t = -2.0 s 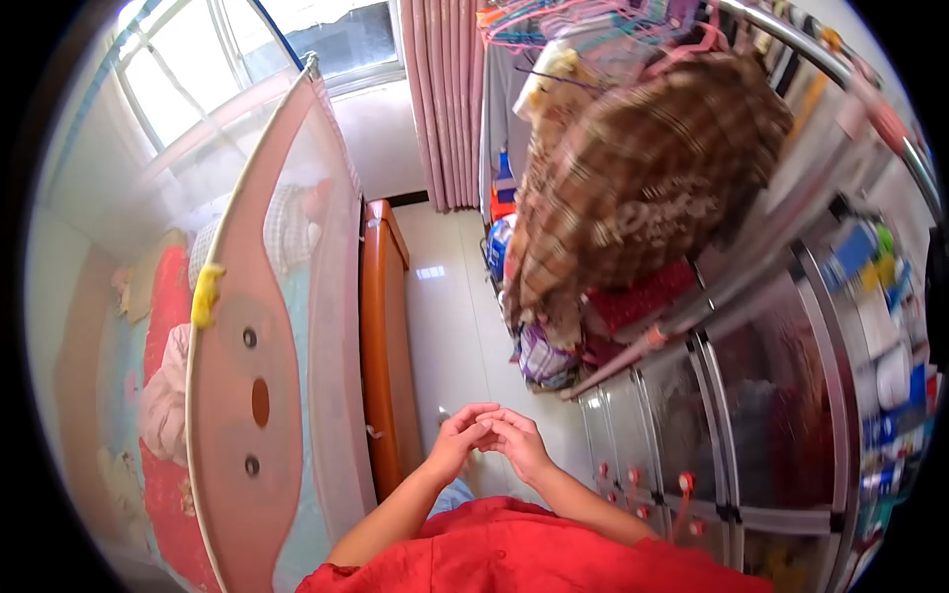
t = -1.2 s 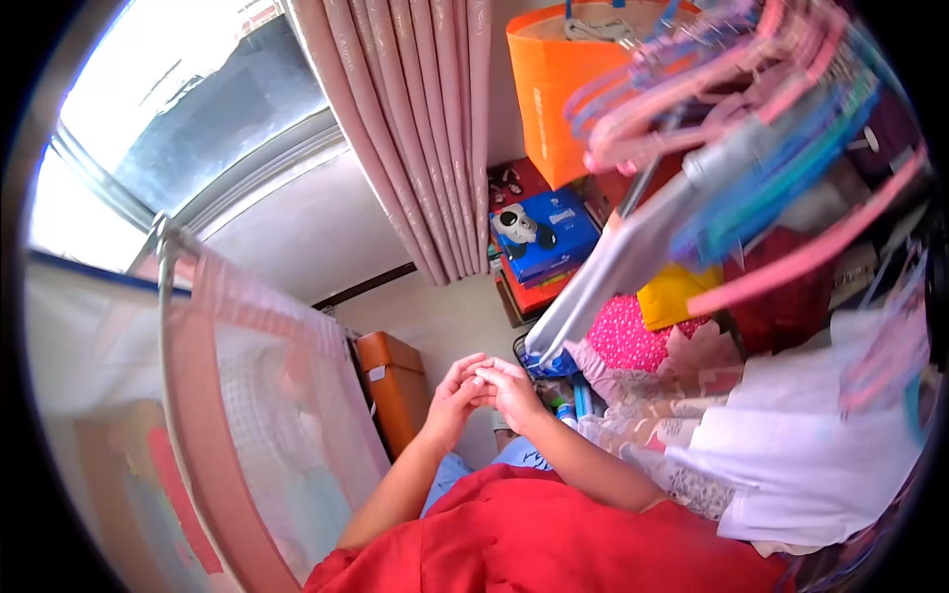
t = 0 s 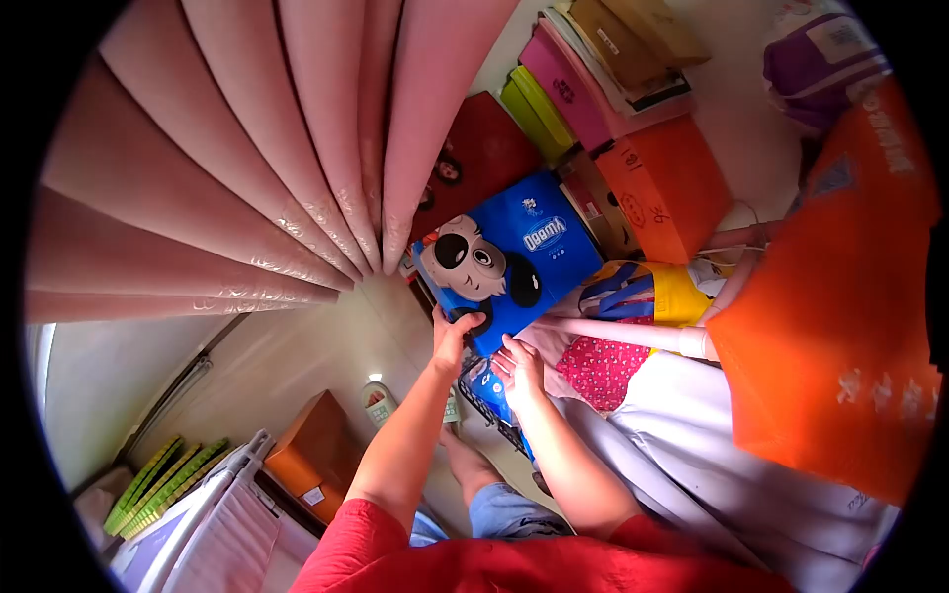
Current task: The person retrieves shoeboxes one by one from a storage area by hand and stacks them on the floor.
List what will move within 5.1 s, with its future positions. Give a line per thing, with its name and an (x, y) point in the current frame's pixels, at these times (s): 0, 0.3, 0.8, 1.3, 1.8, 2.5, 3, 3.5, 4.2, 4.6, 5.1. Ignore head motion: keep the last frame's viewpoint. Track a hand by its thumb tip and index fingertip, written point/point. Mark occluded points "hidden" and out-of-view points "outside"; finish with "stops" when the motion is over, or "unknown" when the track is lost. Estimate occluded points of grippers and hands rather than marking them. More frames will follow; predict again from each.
blue shoebox with cartoon dog: (507, 259) (468, 320) (499, 576) outside outside outside outside (714, 574) (711, 525) (706, 534) (706, 534)
left hand: (479, 316)/(457, 301) (432, 416)/(430, 388) outside outside outside outside outside (714, 580)/(710, 575) (704, 533)/(703, 524) (701, 543)/(707, 533) outside
right hand: (503, 334)/(504, 340) (518, 396)/(525, 368) outside/(594, 564) outside outside outside outside (717, 582)/(711, 576) (707, 535)/(710, 532) (705, 548)/(714, 543) outside

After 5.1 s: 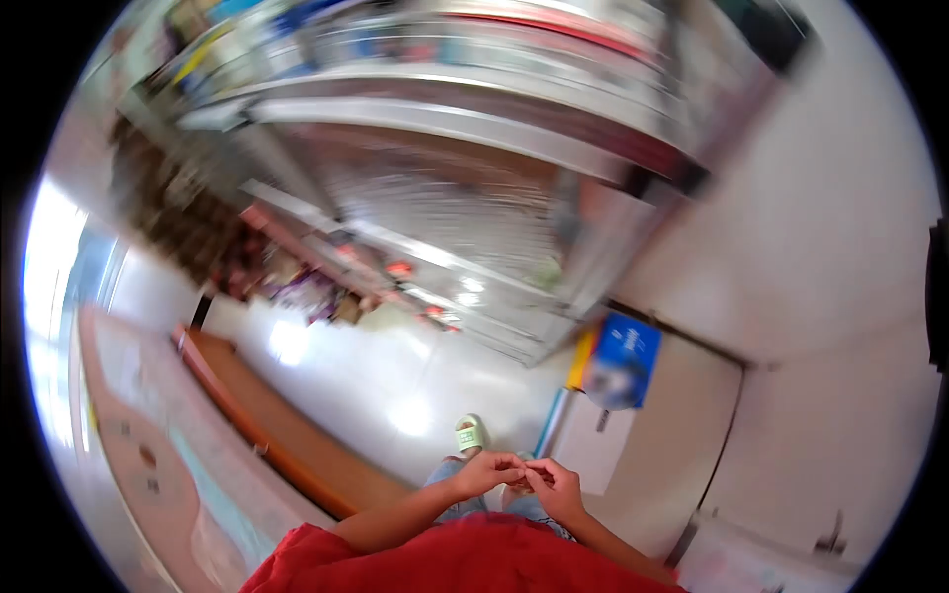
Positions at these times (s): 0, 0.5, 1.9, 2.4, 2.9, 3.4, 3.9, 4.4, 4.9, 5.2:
dark red shoebox with two people pictured: (196, 210) (196, 210) (196, 210) (196, 210) (195, 204) (191, 204) (176, 218) (156, 234) (137, 259) (128, 286)
left hand: (521, 474)/(527, 474) (264, 433)/(264, 429) (169, 256)/(170, 252) (184, 226)/(184, 224) (191, 221)/(199, 225) (187, 222)/(193, 225) (168, 241)/(176, 244) (155, 248)/(164, 252) (140, 297)/(149, 291) (136, 335)/(145, 325)
right hand: (529, 471)/(526, 467) (260, 420)/(264, 421) (172, 238)/(174, 239) (194, 223)/(196, 225) (198, 222)/(201, 223) (193, 220)/(198, 224) (180, 227)/(190, 226) (160, 244)/(176, 235) (151, 268)/(159, 251) (144, 293)/(151, 275)

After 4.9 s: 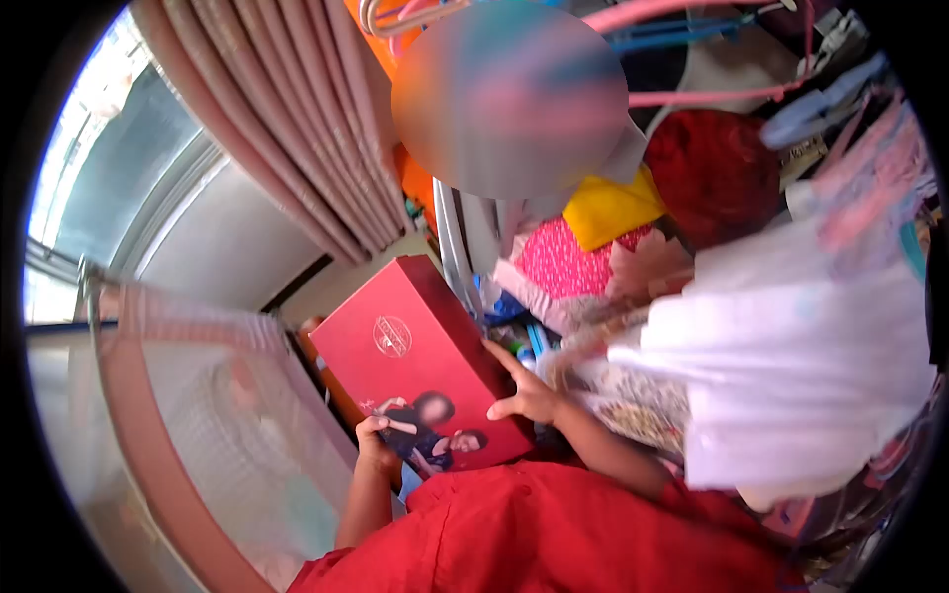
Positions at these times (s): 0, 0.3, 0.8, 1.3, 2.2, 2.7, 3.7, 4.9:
dark red shoebox with two people pictured: (420, 368) (449, 475) (576, 547) (712, 576) (747, 561) (749, 520) (736, 539) (736, 539)
left hand: (381, 423)/(401, 402) (424, 546)/(437, 515) outside/(550, 584) outside (759, 572)/(754, 567) (757, 532)/(755, 525) outside (412, 412)/(415, 418)
right hand: (491, 415)/(484, 343) (543, 529)/(526, 462) outside/(670, 575) outside/(760, 588) (754, 587)/(756, 574) (755, 540)/(757, 534) outside (425, 415)/(420, 406)

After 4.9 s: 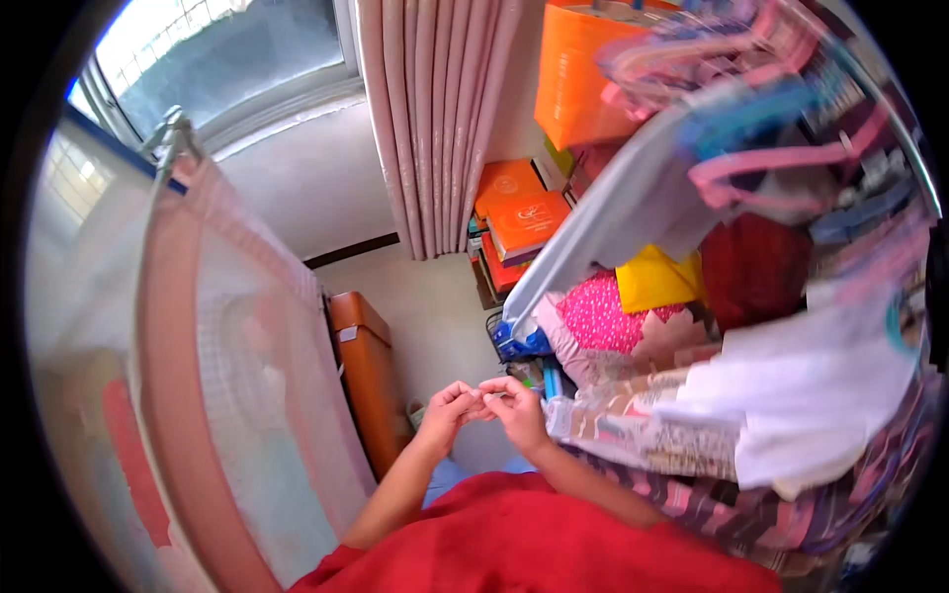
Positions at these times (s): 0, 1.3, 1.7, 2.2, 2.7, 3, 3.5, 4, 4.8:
orange shoebox with white logo: (528, 224) (531, 197) (502, 195) (495, 170) (580, 397) (570, 547) outside outside outside
left hand: (474, 388)/(474, 395) (510, 205)/(505, 205) (472, 218)/(472, 221) (449, 172)/(455, 170) (505, 459)/(464, 393) (506, 574)/(477, 522) outside outside outside
right hand: (486, 394)/(482, 385) (522, 215)/(522, 223) (509, 222)/(511, 227) (519, 231)/(521, 223) (594, 437)/(583, 379) (583, 561)/(590, 504) outside outside outside

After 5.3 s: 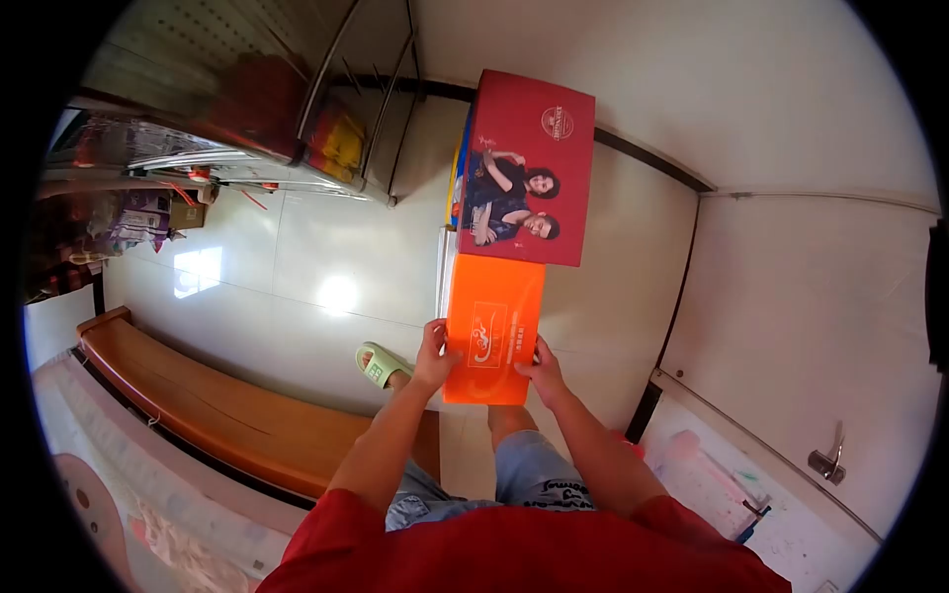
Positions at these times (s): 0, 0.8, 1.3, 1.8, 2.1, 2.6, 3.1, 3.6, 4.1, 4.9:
orange shoebox with white logo: (492, 329) (509, 315) stops
yellow and orange camouflage shoebox: (85, 210) (85, 210) (85, 210) (85, 210) (85, 210) (85, 210) (85, 210) (83, 200) (73, 221) (80, 291)
left hand: (463, 355)/(448, 325) (294, 532)/(297, 515) (114, 477)/(116, 473) unknown
right hand: (515, 363)/(526, 330) (318, 525)/(311, 515) (109, 478)/(113, 475) unknown

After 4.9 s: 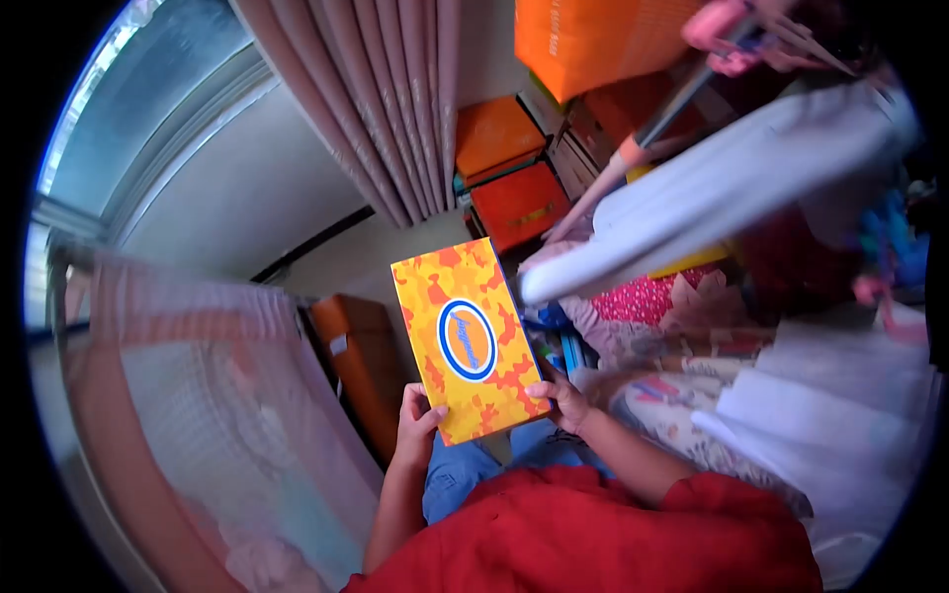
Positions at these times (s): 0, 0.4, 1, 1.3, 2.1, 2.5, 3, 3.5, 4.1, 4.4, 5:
yellow and orange camouflage shoebox: (469, 339) (420, 180) (745, 406) (789, 470) (877, 494) (872, 454) (866, 428) (884, 453) hidden hidden hidden
left hand: (444, 409)/(431, 394) (402, 220)/(408, 217) (719, 440)/(701, 421) (763, 495)/(751, 483) (854, 519)/(846, 513) (850, 466)/(844, 462) (844, 442)/(840, 433) (857, 502)/(853, 500) (840, 566)/(838, 564) unknown
right hand: (532, 391)/(519, 355) (459, 217)/(461, 211) (747, 422)/(731, 398) (782, 475)/(770, 457) (852, 512)/(845, 501) (852, 474)/(845, 468) (849, 442)/(844, 440) (854, 501)/(853, 498) (846, 561)/(843, 561) unknown

